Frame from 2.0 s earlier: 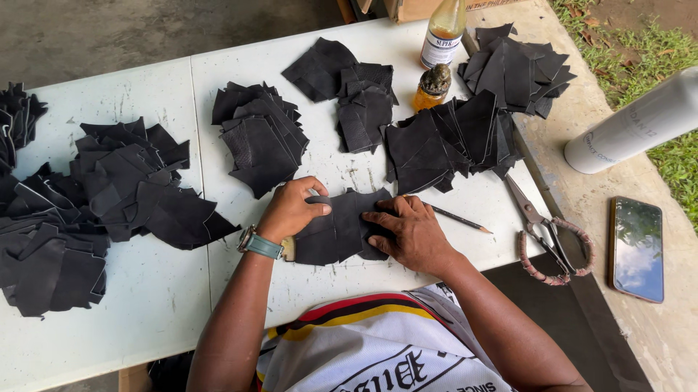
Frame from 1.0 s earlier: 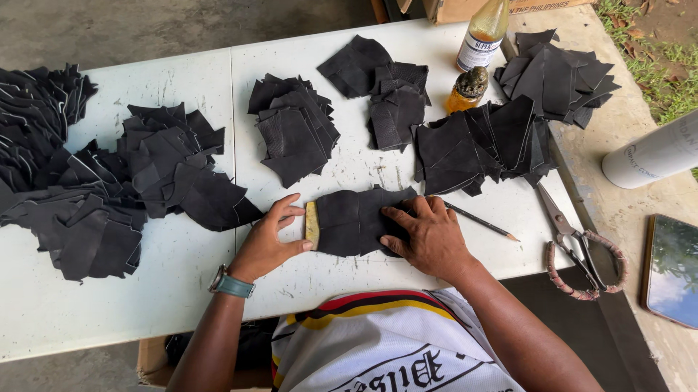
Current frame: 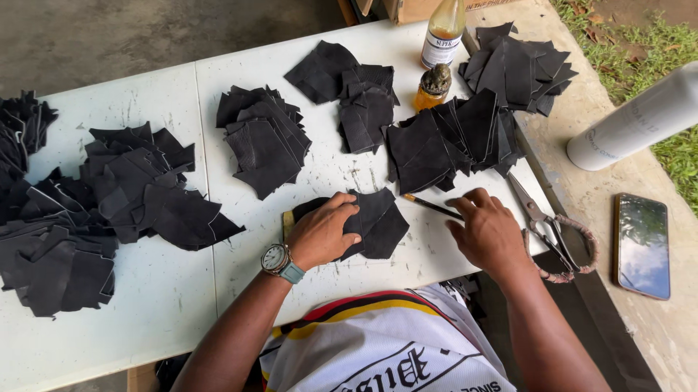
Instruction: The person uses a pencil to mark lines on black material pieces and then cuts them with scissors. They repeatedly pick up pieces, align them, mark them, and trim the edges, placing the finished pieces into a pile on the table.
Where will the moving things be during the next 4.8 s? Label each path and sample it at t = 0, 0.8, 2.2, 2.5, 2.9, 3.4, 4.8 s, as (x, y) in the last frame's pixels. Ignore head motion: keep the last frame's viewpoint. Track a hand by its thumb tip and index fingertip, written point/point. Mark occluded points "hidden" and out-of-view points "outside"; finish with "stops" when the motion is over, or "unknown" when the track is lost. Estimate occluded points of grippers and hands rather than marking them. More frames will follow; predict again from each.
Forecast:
black pencil: (438, 208) (389, 182) (367, 209) (370, 223) (376, 204) (351, 155) (426, 213)
angular black leather piece: (376, 223) (369, 226) (366, 214) (370, 214) (369, 212) (371, 231) (372, 180)
squarish black leather piece: (311, 212) (309, 211) (308, 209) (309, 209) (307, 209) (306, 210) (325, 250)
left hand: (358, 238)/(354, 209) (356, 241)/(353, 210) (355, 237)/(350, 206) (356, 239)/(352, 206) (355, 239)/(352, 206) (357, 242)/(350, 209) (349, 183)/(345, 174)
right hand: (447, 221)/(447, 204) (380, 206)/(388, 194) (368, 238)/(371, 226) (368, 245)/(372, 229) (371, 236)/(374, 222) (359, 189)/(369, 179) (549, 261)/(568, 252)

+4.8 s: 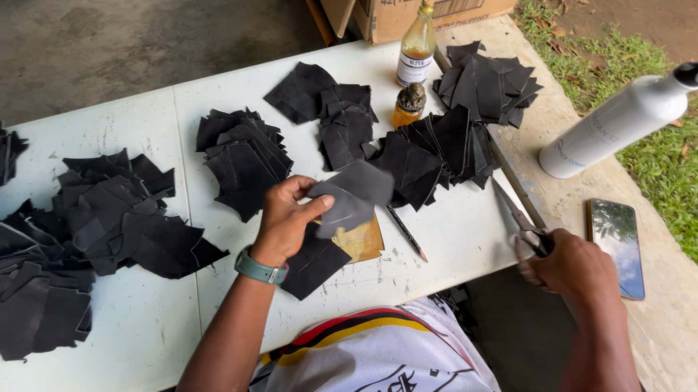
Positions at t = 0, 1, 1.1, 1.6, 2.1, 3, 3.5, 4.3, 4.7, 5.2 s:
scissors with wrapped handles: (526, 226) (418, 187) (413, 202) (366, 233) (355, 225) (369, 221) (368, 220) (423, 206) (464, 220) (477, 226)
angular black leather piece: (352, 196) (340, 190) (330, 176) (299, 146) (307, 153) (329, 169) (331, 177) (311, 234) (313, 248) (313, 248)
narrow black leather strip: hidden hidden hidden hidden hidden (364, 167) (358, 172) (347, 189) (350, 185) (340, 203)
left hand: (330, 200)/(325, 191) (342, 215)/(347, 181) (333, 202)/(336, 166) (315, 171)/(303, 125) (326, 176)/(313, 132) (344, 196)/(337, 152) (345, 202)/(336, 156) (312, 228)/(312, 199) (338, 198)/(336, 179) (317, 202)/(325, 190)
right hand: (529, 264)/(547, 253) (384, 224)/(396, 221) (389, 225)/(397, 233) (359, 258)/(365, 252) (346, 249)/(356, 246) (351, 236)/(358, 241) (351, 234)/(356, 246) (409, 230)/(421, 228) (472, 243)/(480, 215) (371, 208)/(371, 192)

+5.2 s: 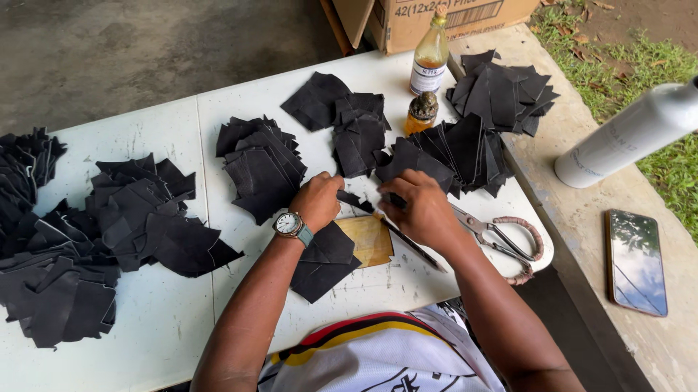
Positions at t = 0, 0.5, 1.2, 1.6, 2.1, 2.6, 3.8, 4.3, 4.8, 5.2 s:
angular black leather piece: (329, 246) (329, 246) (335, 198) (378, 190) (400, 173) (383, 181) (378, 204) (376, 208) stops
squarish black leather piece: (317, 278) (317, 278) (308, 245) (343, 217) (326, 196) (324, 193) (341, 208) stops
left hand: (332, 200)/(340, 188) (370, 294)/(379, 249) (285, 247)/(276, 235) (312, 215)/(301, 204) (289, 202)/(280, 191) (312, 220)/(300, 206) (335, 223)/(330, 218) (338, 211)/(341, 201) (324, 214)/(333, 182) (344, 211)/(345, 201)
right hand: (383, 206)/(384, 191) (411, 198)/(414, 190) (356, 225)/(357, 191) (377, 209)/(360, 183) (401, 198)/(397, 170) (393, 202)/(389, 174) (364, 218)/(370, 186) (367, 220)/(370, 194) (370, 221)/(376, 185) (375, 214)/(380, 181)

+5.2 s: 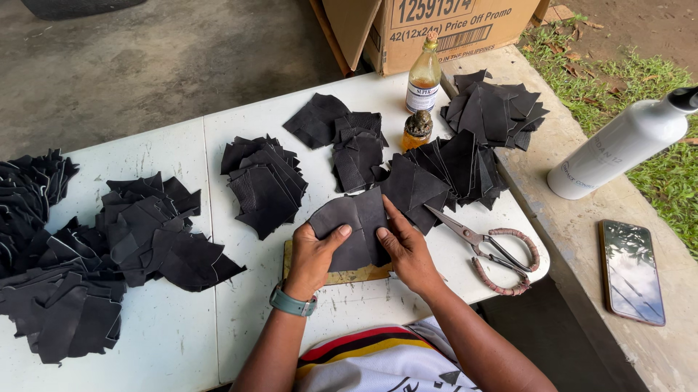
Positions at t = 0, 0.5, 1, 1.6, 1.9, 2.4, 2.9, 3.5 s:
angular black leather piece: (376, 226) (380, 225) (378, 222) (378, 230) (370, 238) (394, 242) (398, 241) (392, 241)
squarish black leather piece: (345, 231) (350, 232) (350, 228) (342, 238) (335, 241) (307, 271) (323, 260) (309, 260)
left hand: (349, 228)/(349, 219) (338, 228)/(338, 224) (338, 228)/(339, 220) (339, 232)/(336, 220) (336, 235)/(333, 224) (310, 253)/(312, 240) (323, 231)/(322, 219) (297, 277)/(300, 264)
right hand: (378, 230)/(382, 199) (385, 229)/(390, 200) (387, 223)/(389, 196) (395, 221)/(363, 222) (388, 238)/(360, 238) (407, 243)/(401, 232) (408, 246)/(407, 234) (405, 244)/(401, 233)

